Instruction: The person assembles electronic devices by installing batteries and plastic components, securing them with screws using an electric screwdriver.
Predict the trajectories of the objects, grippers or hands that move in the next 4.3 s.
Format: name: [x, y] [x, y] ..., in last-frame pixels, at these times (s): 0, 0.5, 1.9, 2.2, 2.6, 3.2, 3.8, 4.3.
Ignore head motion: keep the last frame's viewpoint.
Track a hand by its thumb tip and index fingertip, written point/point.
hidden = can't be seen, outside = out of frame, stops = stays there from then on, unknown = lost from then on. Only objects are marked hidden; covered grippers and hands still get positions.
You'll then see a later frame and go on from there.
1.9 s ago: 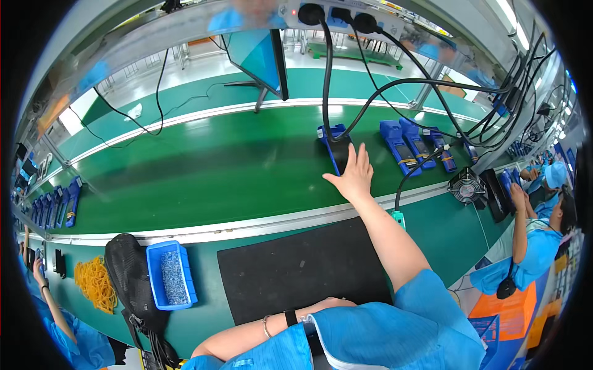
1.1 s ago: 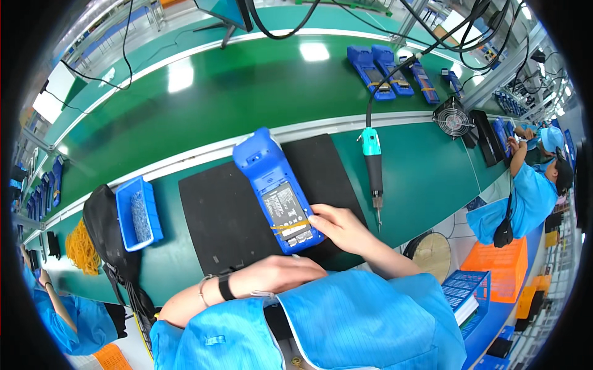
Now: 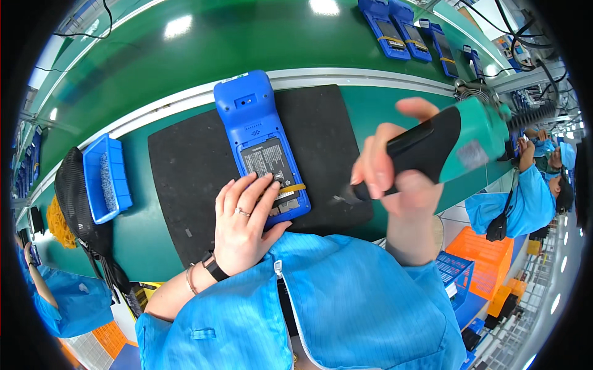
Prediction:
teal and black electric screwdriver: [431, 150] [402, 153] [412, 175] [418, 205] [407, 201] [380, 242] [414, 204] [395, 196]
right hand: [384, 176]/[383, 98] [343, 155]/[357, 112] [362, 173]/[378, 139] [359, 216]/[383, 175] [353, 211]/[369, 172] [315, 240]/[330, 222] [361, 222]/[393, 189] [366, 224]/[373, 155]

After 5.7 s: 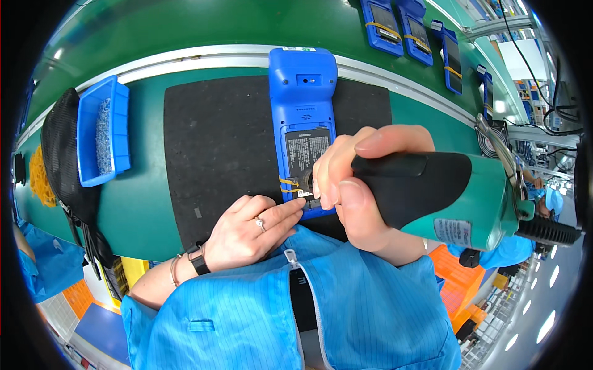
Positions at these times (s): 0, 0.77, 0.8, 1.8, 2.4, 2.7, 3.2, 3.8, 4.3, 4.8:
blue handheld terminal: [305, 131] [307, 131] [307, 132] [304, 133] [305, 134] [312, 131] [309, 136] [310, 119] outside outside
teal and black electric screwdriver: [422, 190] [424, 199] [430, 201] [393, 276] [410, 279] [480, 215] [441, 146] stops
left hand: [286, 231]/[296, 214] [287, 228]/[295, 214] [287, 228]/[295, 214] [275, 223]/[282, 202] [269, 217]/[283, 200] [277, 221]/[290, 205] [278, 139]/[267, 93] [276, 138]/[274, 104] [297, 146]/[296, 136] [303, 146]/[301, 139]
right hand: [327, 182]/[355, 140] [325, 178]/[356, 151] [334, 183]/[365, 155] [310, 263]/[334, 253] [332, 267]/[362, 252] [441, 197]/[464, 173] [318, 204]/[364, 151] [334, 189]/[349, 132] outside outside

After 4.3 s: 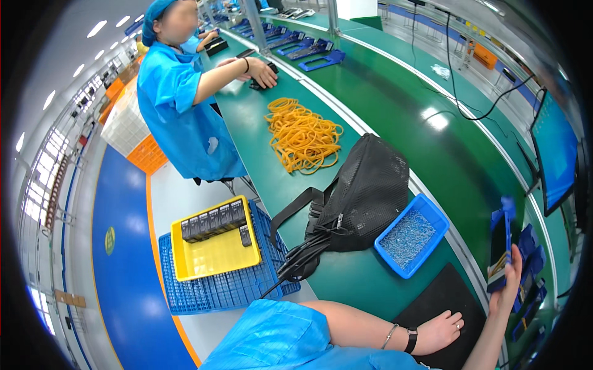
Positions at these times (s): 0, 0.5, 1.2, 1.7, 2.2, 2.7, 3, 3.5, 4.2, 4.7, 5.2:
blue handheld terminal: [500, 245] [487, 188] [482, 182] stops
blue handheld terminal: [532, 305] [532, 305] [532, 305] [532, 305] [532, 305] [532, 305] [528, 296] [473, 344] [459, 343] [472, 360] [471, 346]
left hand: [446, 338]/[450, 333] [448, 340]/[449, 336] [450, 340]/[451, 334] [446, 341]/[448, 336] [437, 336]/[448, 331] [436, 336]/[446, 333] [436, 343]/[446, 338] [451, 342]/[472, 324] [448, 341]/[468, 325] [455, 289]/[462, 237] outside/[470, 367]
right hand: [508, 264]/[513, 246] [483, 210]/[497, 194] [506, 283]/[523, 276] [506, 289]/[519, 279] [494, 297]/[514, 287] [509, 299]/[524, 300] [518, 310]/[526, 309] outside/[460, 347] outside outside outside

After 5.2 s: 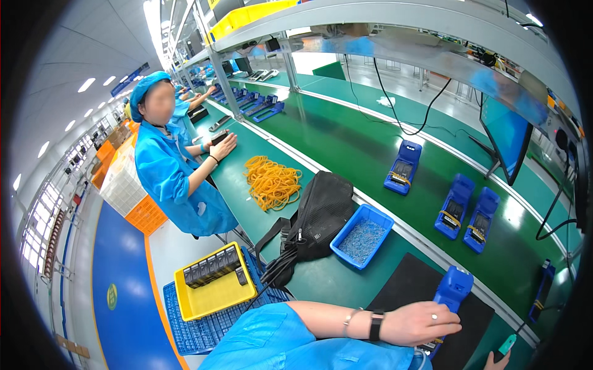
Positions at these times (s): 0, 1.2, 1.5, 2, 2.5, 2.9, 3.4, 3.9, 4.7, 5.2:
blue handheld terminal: [447, 305] [449, 309] [450, 307] [450, 307] [452, 306] [451, 308] [455, 304] [456, 308] stops
left hand: [436, 333]/[455, 324] [419, 363]/[434, 358] [417, 364]/[437, 357] [420, 364]/[437, 358] [426, 362]/[446, 352] [429, 354]/[444, 354] [426, 361]/[444, 352] [423, 365]/[449, 350] unknown
right hand: [492, 351]/[510, 347] [495, 357]/[501, 357] unknown

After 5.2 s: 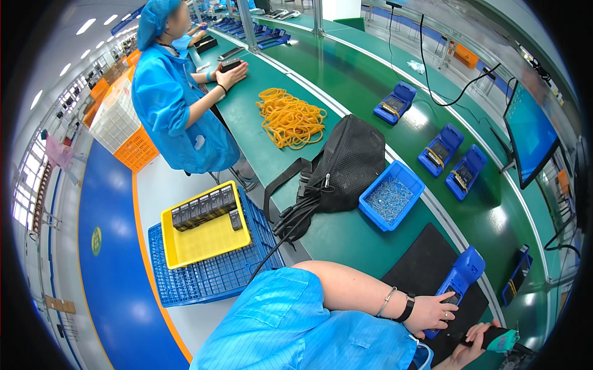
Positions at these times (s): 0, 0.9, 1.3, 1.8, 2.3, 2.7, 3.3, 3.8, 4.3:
teal and black electric screwdriver: [493, 339] [503, 332] [509, 328] [514, 330] [515, 330] [512, 333] [507, 337] [502, 353] [498, 357]
blue handheld terminal: [456, 288] [463, 285] [469, 285] [471, 285] [470, 286] [471, 286] [465, 290] [462, 290] [459, 292]
left hand: [417, 338]/[443, 328] [425, 338]/[446, 327] [435, 336]/[453, 325] [436, 341]/[455, 328] [436, 343]/[455, 330] [434, 343]/[454, 329] [425, 343]/[449, 330] [419, 345]/[446, 332] [415, 346]/[444, 334]
right hand: [482, 328]/[490, 325] [492, 322]/[492, 324] [501, 318]/[497, 320] [508, 320]/[504, 323] [508, 320]/[518, 311] [509, 323]/[517, 314] [501, 326]/[508, 320] [494, 346]/[495, 340] [489, 348]/[488, 345]

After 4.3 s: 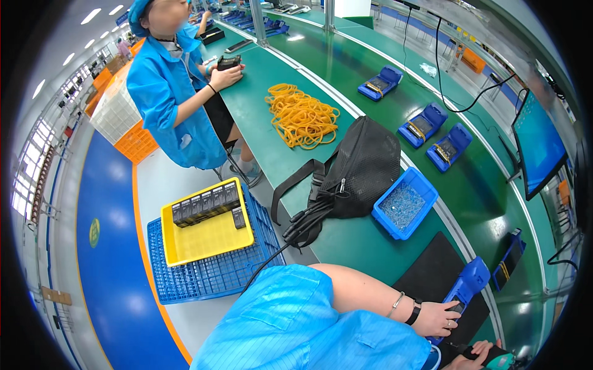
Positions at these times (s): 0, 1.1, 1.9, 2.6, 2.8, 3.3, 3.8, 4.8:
teal and black electric screwdriver: [494, 358] [490, 364] [490, 365] [503, 338] [504, 338] [503, 342] stops
blue handheld terminal: [462, 294] [462, 297] [461, 298] [467, 308] stops
left hand: [420, 344]/[447, 333] [417, 347]/[447, 336] [417, 348]/[446, 337] [440, 349]/[450, 346] stops
right hand: [486, 349]/[486, 346] [487, 356]/[482, 353] [488, 362]/[483, 353] [497, 333]/[489, 343] [497, 333]/[489, 343] [494, 336]/[486, 348] stops

